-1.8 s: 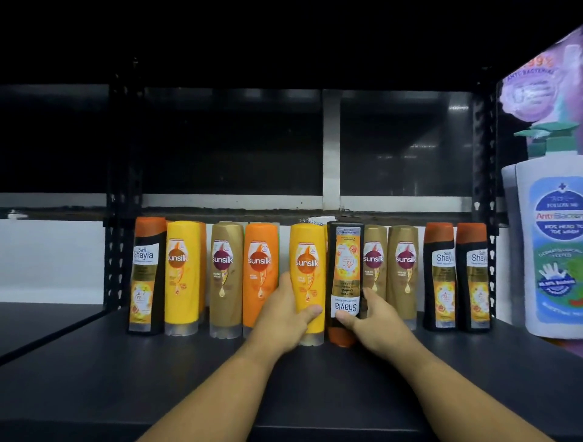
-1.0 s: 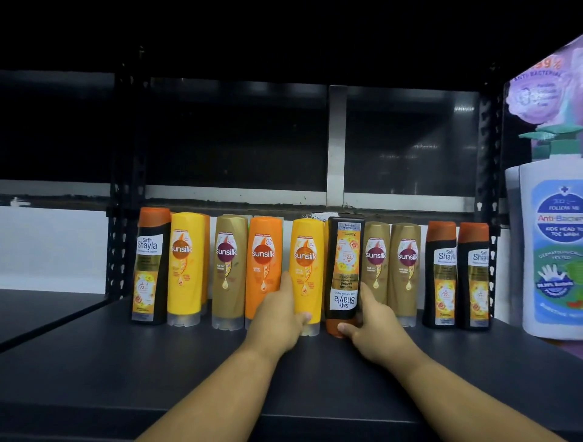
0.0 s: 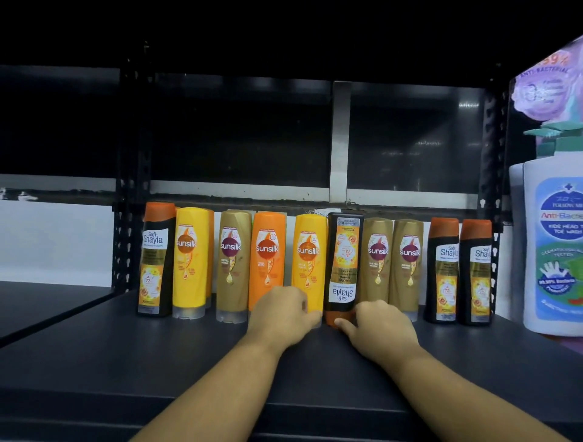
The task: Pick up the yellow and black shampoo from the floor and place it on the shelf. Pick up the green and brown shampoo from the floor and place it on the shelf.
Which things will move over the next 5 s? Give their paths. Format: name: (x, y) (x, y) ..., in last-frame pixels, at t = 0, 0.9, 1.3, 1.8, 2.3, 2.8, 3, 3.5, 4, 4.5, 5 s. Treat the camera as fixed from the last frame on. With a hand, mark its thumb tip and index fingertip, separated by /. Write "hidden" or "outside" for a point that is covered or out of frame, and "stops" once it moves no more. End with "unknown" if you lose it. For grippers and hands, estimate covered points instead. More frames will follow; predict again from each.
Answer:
black Shayla bottle with orange cap: (343, 270) (337, 259) stops
left hand: (320, 310)/(301, 318) outside outside outside outside outside outside outside outside outside outside
right hand: (336, 316)/(357, 323) outside/(441, 436) outside outside outside outside outside outside unknown

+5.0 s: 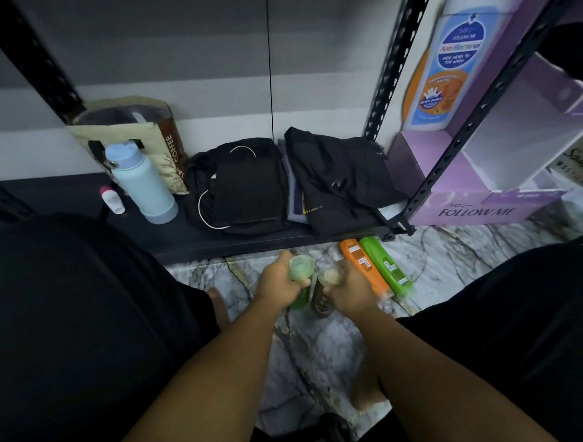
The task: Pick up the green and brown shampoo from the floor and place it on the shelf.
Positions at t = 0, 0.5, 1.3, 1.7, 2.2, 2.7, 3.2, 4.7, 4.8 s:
green Sunsilk bottle: (301, 281) (301, 136) outside outside outside outside outside stops
brown Sunsilk bottle: (325, 292) (351, 144) outside outside outside outside outside outside outside
left hand: (308, 282)/(295, 268) (309, 98)/(296, 81) unknown
right hand: (331, 288)/(334, 267) (358, 93)/(373, 79) unknown

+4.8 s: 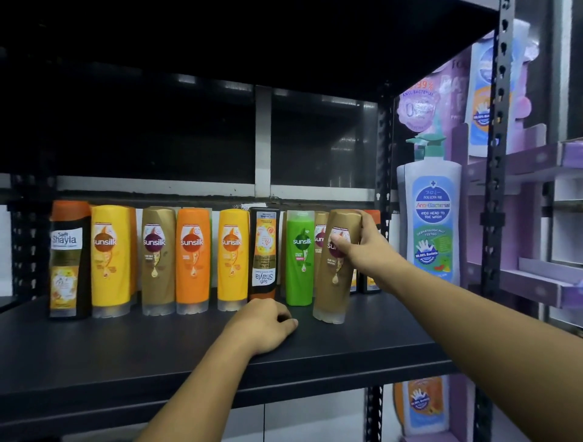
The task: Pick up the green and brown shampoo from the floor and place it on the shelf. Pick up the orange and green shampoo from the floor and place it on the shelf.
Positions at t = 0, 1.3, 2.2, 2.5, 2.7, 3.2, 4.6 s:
brown Sunsilk bottle: (337, 267) (324, 259) stops
left hand: (298, 319)/(293, 320) (309, 286)/(287, 265) (317, 311)/(313, 312) (339, 320)/(330, 310) (362, 333)/(344, 314) outside/(407, 414) outside
right hand: (332, 236)/(345, 216) (329, 294)/(335, 271) (329, 299)/(338, 297) (341, 312)/(343, 316) (361, 326)/(357, 317) outside/(434, 413) outside

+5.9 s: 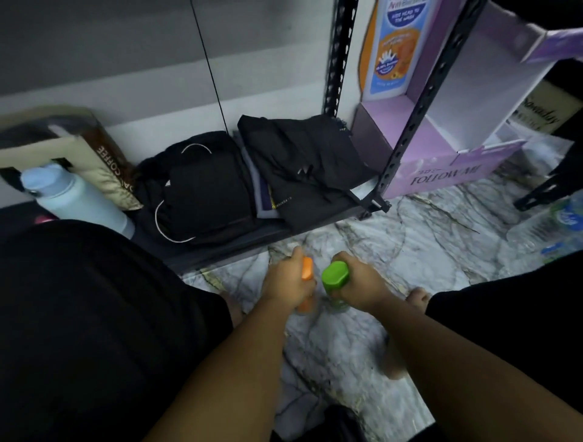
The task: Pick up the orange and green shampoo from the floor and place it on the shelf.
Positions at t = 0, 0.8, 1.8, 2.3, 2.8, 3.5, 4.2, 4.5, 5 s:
orange Sunsilk bottle: (306, 283) (318, 295) (313, 298) (299, 245) hidden hidden hidden outside outside
green Sunsilk bottle: (335, 283) (336, 309) (346, 304) (336, 245) hidden hidden hidden outside outside
left hand: (313, 282)/(304, 262) (315, 309)/(318, 275) (318, 299)/(313, 276) (310, 221)/(302, 195) unknown
right hand: (328, 291)/(334, 272) (329, 305)/(328, 287) (352, 302)/(352, 283) (342, 218)/(352, 206) unknown

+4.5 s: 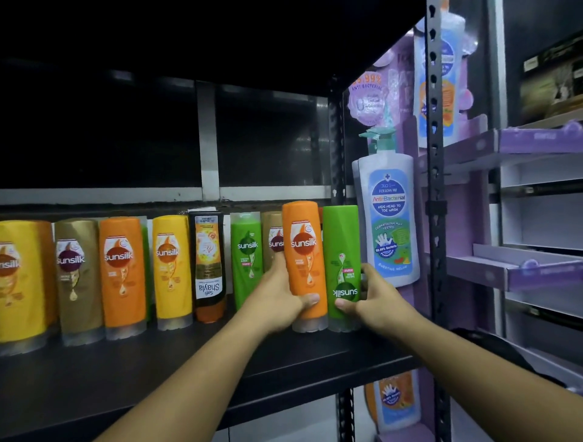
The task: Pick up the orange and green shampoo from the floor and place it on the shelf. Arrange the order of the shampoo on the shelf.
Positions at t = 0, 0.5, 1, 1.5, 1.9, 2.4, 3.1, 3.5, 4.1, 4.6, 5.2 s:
orange Sunsilk bottle: (305, 266) (317, 257) (314, 255) stops
green Sunsilk bottle: (343, 268) (348, 255) (343, 255) (338, 255) (337, 254) (336, 254) stops
left hand: (318, 298)/(297, 257) (329, 277)/(306, 252) (323, 283)/(301, 256) (318, 289)/(302, 275) (316, 286)/(301, 282) (314, 286)/(297, 283) (247, 345)/(239, 342) (158, 370)/(162, 368) (162, 369)/(161, 351) (160, 368)/(163, 351) (153, 372)/(149, 368)
right hand: (335, 305)/(344, 275) (341, 283)/(350, 263) (343, 284)/(349, 264) (339, 292)/(347, 271) (337, 290)/(345, 275) (339, 288)/(349, 282) (271, 338)/(269, 334) (178, 368)/(193, 344) (184, 365)/(198, 358) (189, 361)/(201, 359) (188, 367)/(206, 363)

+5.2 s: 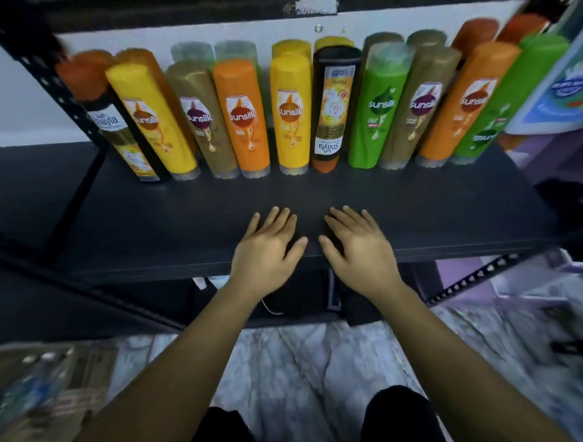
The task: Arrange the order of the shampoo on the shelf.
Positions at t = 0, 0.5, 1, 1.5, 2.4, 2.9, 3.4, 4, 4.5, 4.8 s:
left hand: (301, 238)/(290, 219) (279, 327)/(276, 290) (339, 376)/(318, 317) (387, 387)/(353, 372) unknown
right hand: (325, 239)/(332, 224) (341, 338)/(345, 302) (430, 385)/(406, 320) (501, 380)/(432, 283) unknown

